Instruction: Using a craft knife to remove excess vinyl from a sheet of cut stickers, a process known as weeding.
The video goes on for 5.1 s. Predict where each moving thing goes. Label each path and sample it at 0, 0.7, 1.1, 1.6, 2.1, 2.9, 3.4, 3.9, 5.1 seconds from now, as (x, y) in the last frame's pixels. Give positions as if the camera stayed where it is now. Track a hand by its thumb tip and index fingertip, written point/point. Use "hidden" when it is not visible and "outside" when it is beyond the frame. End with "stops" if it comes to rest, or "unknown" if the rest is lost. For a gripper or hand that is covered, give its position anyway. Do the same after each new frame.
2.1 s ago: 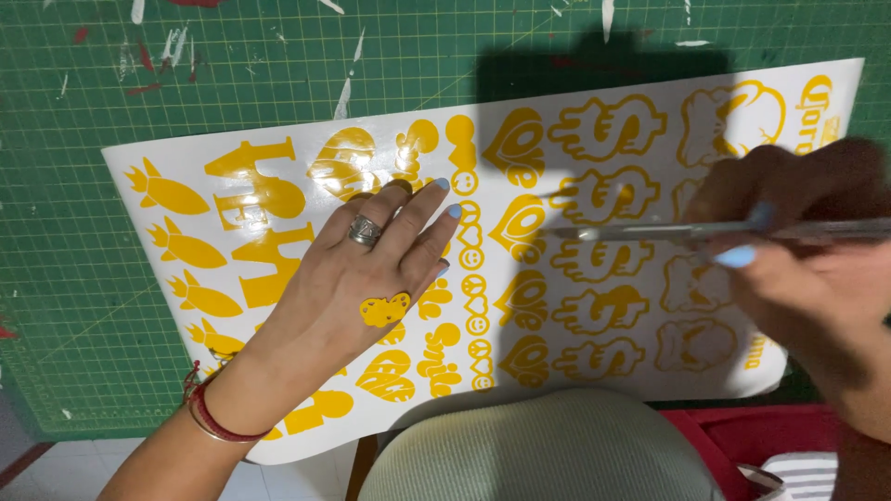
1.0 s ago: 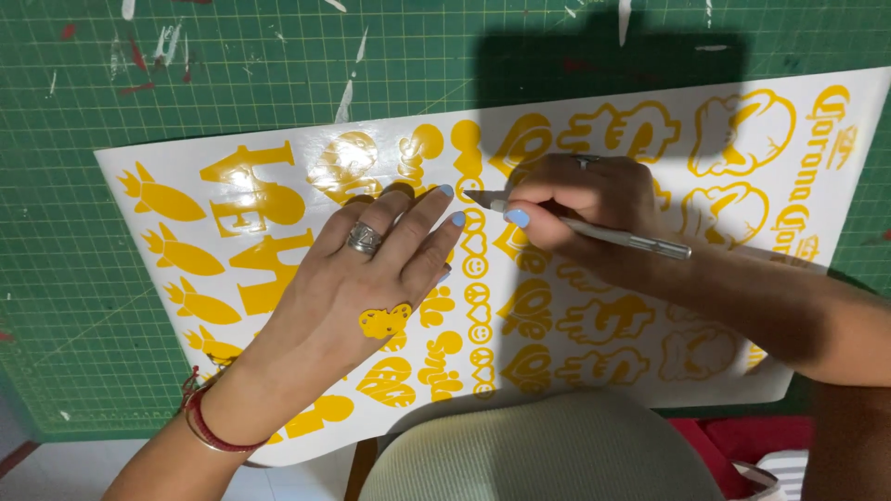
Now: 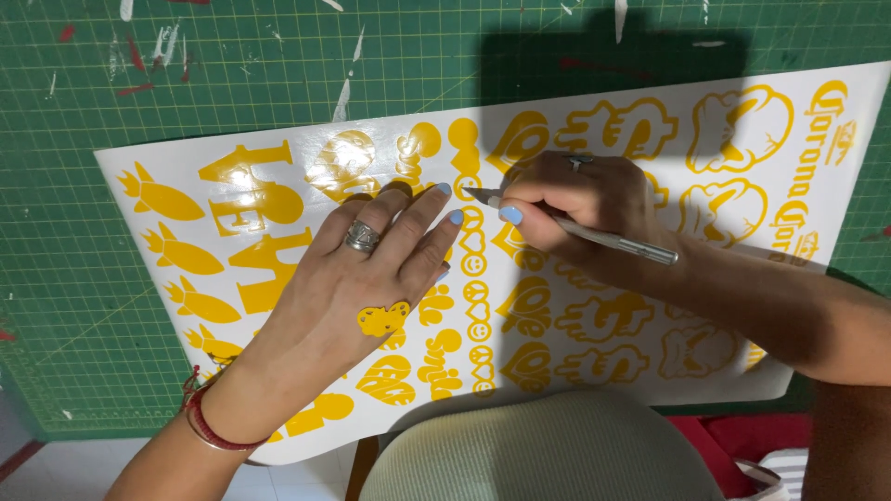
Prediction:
silver craft knife: (572, 227) (572, 226) (574, 224) (597, 200) (591, 198) (583, 186) (587, 186) (588, 186) (758, 76)
left hand: (436, 255)/(447, 222) (445, 252)/(454, 200) (449, 248)/(455, 196) (451, 252)/(454, 198) (439, 226)/(445, 181) (436, 171)/(453, 157) (464, 149)/(451, 154) (442, 144)/(436, 158) (436, 140)/(439, 142)
right hand: (511, 210)/(506, 207) (513, 207)/(512, 207) (511, 198)/(511, 202) (532, 181)/(540, 190) (525, 181)/(532, 184) (515, 177)/(524, 181) (527, 174)/(530, 184) (527, 174)/(535, 182) (695, 47)/(654, 81)

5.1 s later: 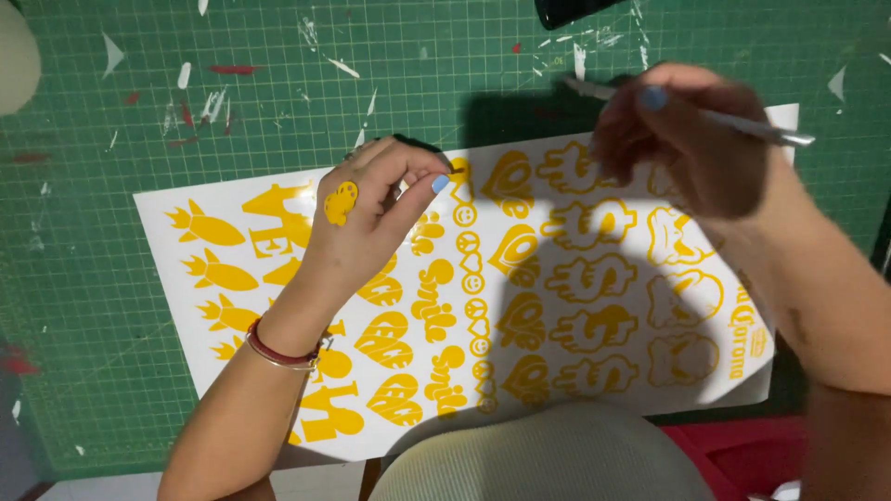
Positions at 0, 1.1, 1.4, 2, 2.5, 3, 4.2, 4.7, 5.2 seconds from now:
silver craft knife: (689, 114) (396, 229) (548, 168) (572, 188) (570, 185) (574, 181) (570, 172) stops
left hand: (436, 173)/(439, 175) (433, 182)/(445, 172) (415, 166)/(437, 158) (420, 174)/(435, 163) (422, 167)/(433, 152) (421, 166)/(438, 155) (437, 177)/(451, 162) (432, 174)/(446, 161) (442, 174)/(448, 165)
right hand: (638, 95)/(611, 122) (391, 216)/(373, 222) (507, 163)/(468, 117) (527, 173)/(519, 190) (523, 170)/(512, 185) (521, 164)/(513, 186) (520, 154)/(513, 187) stops

